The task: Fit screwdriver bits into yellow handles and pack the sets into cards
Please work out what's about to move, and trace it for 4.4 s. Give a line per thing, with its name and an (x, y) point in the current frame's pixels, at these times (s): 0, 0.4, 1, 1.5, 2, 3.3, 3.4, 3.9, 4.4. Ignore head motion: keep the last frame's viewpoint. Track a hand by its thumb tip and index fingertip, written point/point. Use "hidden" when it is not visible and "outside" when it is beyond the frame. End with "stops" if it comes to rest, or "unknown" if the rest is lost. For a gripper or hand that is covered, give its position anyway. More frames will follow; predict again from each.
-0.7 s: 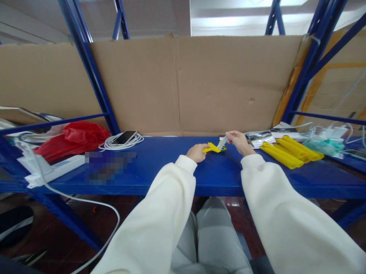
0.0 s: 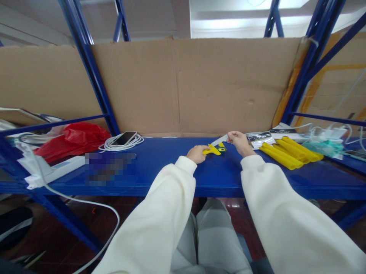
flat metal scraper blade: (219, 141) (214, 143) (215, 143) (212, 146) (212, 144) (214, 144) (213, 143) (213, 146) (213, 146)
right hand: (226, 133)/(229, 134) (220, 141)/(222, 139) (218, 144)/(220, 142) (214, 149)/(215, 146) (216, 147)/(217, 146) (210, 148)/(217, 149) (210, 149)/(217, 150) (211, 152)/(216, 152) (211, 153)/(215, 152)

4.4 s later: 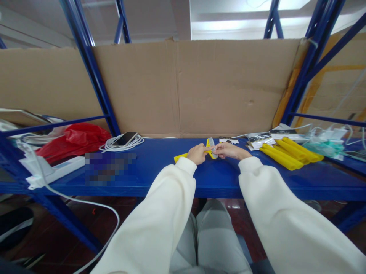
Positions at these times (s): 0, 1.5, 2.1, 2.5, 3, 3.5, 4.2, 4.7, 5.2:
flat metal scraper blade: (213, 147) (212, 146) (220, 150) (219, 149) (218, 149) (218, 148) (212, 143) (214, 145) (214, 146)
right hand: (211, 153)/(215, 153) (209, 148)/(216, 151) (212, 143)/(217, 146) (212, 142)/(218, 144) (211, 143)/(217, 144) (211, 141)/(216, 143) (211, 148)/(215, 150) (233, 147)/(229, 144) (223, 147)/(222, 148)

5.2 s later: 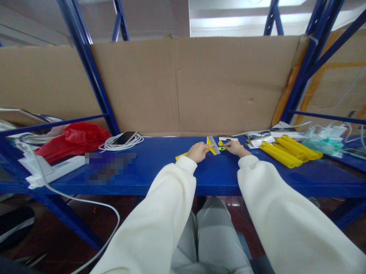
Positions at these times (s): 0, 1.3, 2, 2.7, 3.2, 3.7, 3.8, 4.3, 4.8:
flat metal scraper blade: (214, 145) (214, 145) (213, 148) hidden hidden (214, 146) (215, 147) (218, 151) (218, 151)
small yellow clamp plate: (221, 143) (223, 144) (219, 140) (210, 145) (211, 146) (212, 147) (212, 148) (215, 152) (216, 152)
left hand: (207, 150)/(213, 145) (207, 150)/(213, 143) (205, 153)/(206, 139) (205, 152)/(204, 137) (206, 152)/(206, 137) (207, 152)/(211, 146) (207, 152)/(212, 146) (209, 155)/(213, 150) (209, 155)/(213, 150)
right hand: (223, 146)/(221, 146) (229, 147)/(228, 147) (215, 139)/(218, 139) (208, 142)/(214, 146) (207, 145)/(215, 146) (240, 145)/(237, 140) (239, 146)/(236, 141) (235, 146)/(231, 141) (234, 145)/(230, 142)

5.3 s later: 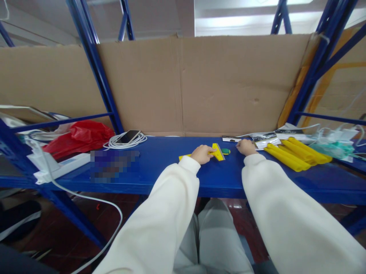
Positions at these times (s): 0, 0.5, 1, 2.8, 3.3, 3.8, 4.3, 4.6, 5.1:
yellow T-shaped scraper handle: (211, 154) (211, 154) (212, 154) (211, 153) (209, 149) (209, 149) (209, 148) (208, 144) (201, 134)
small yellow clamp plate: (218, 152) (218, 152) (219, 152) (218, 152) (216, 146) (215, 146) (215, 145) (214, 140) (204, 126)
left hand: (212, 156)/(216, 150) (212, 156)/(216, 150) (212, 156)/(216, 150) (212, 155)/(217, 152) (210, 150)/(215, 147) (209, 150)/(213, 141) (208, 149)/(211, 141) (207, 146)/(210, 136) (204, 132)/(207, 133)
right hand: (238, 146)/(236, 147) (239, 148)/(239, 147) (239, 150)/(238, 149) (216, 144)/(215, 143) (212, 144)/(215, 144) (209, 143)/(210, 147) (210, 141)/(213, 145) (240, 141)/(237, 138) (237, 145)/(236, 146)

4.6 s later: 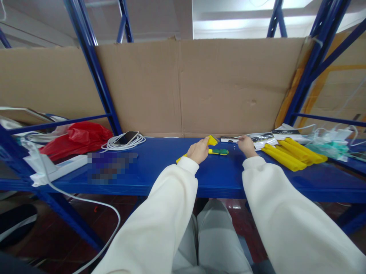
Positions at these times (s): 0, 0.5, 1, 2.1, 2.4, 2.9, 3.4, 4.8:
yellow T-shaped scraper handle: (206, 145) (200, 134) (199, 155) (198, 155) stops
small yellow clamp plate: (213, 141) (203, 127) hidden hidden hidden hidden hidden hidden
green and yellow screwdriver: (219, 152) (219, 152) (219, 152) (219, 152) (219, 152) (219, 152) (215, 146) (219, 135)
left hand: (205, 147)/(209, 137) (203, 133)/(205, 133) (206, 148)/(206, 145) (206, 147)/(207, 145) (206, 147)/(207, 144) (204, 145)/(204, 142) (198, 146)/(199, 141) (201, 145)/(201, 145)
right hand: (238, 141)/(235, 139) (235, 145)/(234, 146) (234, 146)/(235, 144) (210, 143)/(210, 144) (209, 143)/(210, 144) (209, 140)/(211, 139) (216, 149)/(218, 146) (222, 127)/(226, 131)

